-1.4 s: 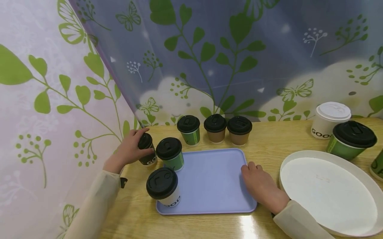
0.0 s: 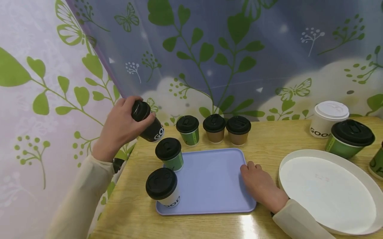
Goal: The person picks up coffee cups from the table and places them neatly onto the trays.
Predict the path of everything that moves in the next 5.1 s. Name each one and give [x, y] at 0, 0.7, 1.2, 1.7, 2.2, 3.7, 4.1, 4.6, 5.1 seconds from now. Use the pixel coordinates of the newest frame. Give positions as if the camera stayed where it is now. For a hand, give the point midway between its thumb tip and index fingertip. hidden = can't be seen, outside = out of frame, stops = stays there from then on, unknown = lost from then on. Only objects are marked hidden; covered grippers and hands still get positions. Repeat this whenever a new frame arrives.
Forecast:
dark navy coffee cup with black lid: [148, 122] [172, 120] [181, 124] [187, 125] [193, 128] [196, 140] [195, 144] [196, 147] [196, 151]
left hand: [151, 109] [176, 105] [187, 109] [195, 111] [203, 116] [206, 130] [205, 134] [205, 137] [206, 141]

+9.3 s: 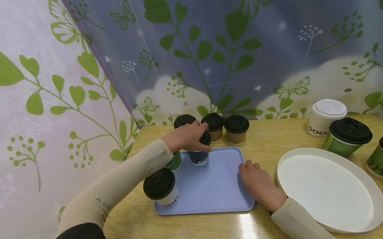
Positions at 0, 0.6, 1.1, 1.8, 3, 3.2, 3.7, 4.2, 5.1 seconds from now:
left hand: [209, 138] [209, 139] [208, 141] [208, 143] [210, 134] [209, 126] [200, 118] [199, 119] unknown

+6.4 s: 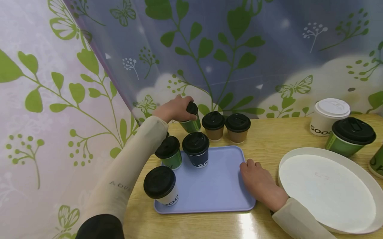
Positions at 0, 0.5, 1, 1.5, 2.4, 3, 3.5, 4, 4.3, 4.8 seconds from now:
green coffee cup with black lid: [189, 118] [186, 109] [187, 111] [197, 140] [202, 166] [201, 172] [200, 179] [197, 182] stops
left hand: [196, 110] [191, 100] [190, 101] [202, 130] [207, 154] [205, 163] [205, 169] [204, 172] stops

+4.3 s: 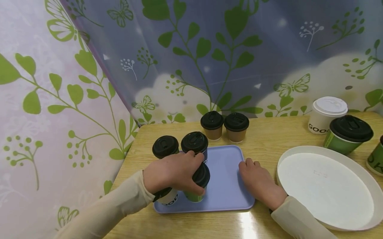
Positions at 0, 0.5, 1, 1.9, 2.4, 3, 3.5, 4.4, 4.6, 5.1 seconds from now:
left hand: [203, 173] [202, 173] [203, 171] [201, 170] [201, 171] [203, 171] [204, 173] [206, 129] [206, 117] [212, 114]

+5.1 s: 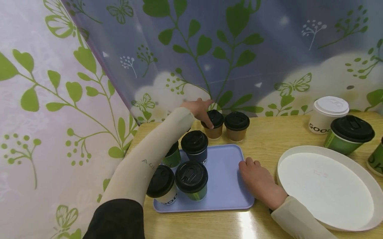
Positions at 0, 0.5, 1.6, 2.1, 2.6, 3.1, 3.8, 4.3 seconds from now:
brown coffee cup with black lid: [213, 125] [213, 125] [211, 120] [211, 122] [214, 124] [217, 126] [221, 128] [224, 132]
left hand: [212, 113] [216, 117] [217, 115] [218, 117] [220, 121] [224, 122] [227, 124] [230, 127]

